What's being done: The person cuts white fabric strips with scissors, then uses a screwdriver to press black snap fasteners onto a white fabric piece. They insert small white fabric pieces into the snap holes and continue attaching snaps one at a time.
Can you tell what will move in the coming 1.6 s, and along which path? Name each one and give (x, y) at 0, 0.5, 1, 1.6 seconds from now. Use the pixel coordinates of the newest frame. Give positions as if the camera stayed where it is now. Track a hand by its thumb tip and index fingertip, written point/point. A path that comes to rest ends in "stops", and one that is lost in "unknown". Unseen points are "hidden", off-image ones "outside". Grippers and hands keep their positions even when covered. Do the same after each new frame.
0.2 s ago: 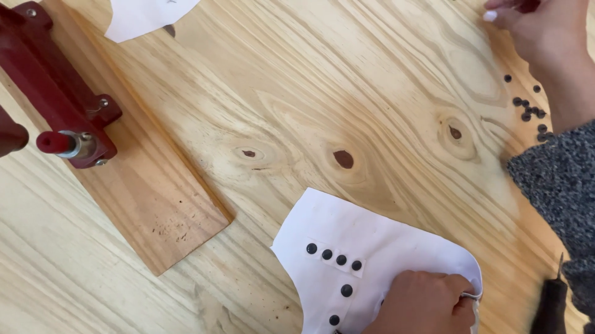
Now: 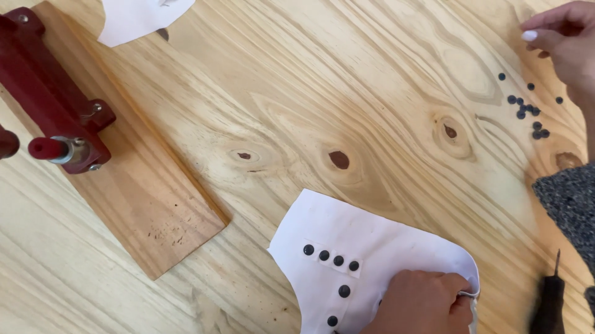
small black snap fastener: (520, 101) (519, 100) (479, 82) outside
right hand: (525, 30)/(526, 23) (527, 91)/(531, 89) (483, 82)/(486, 80) outside

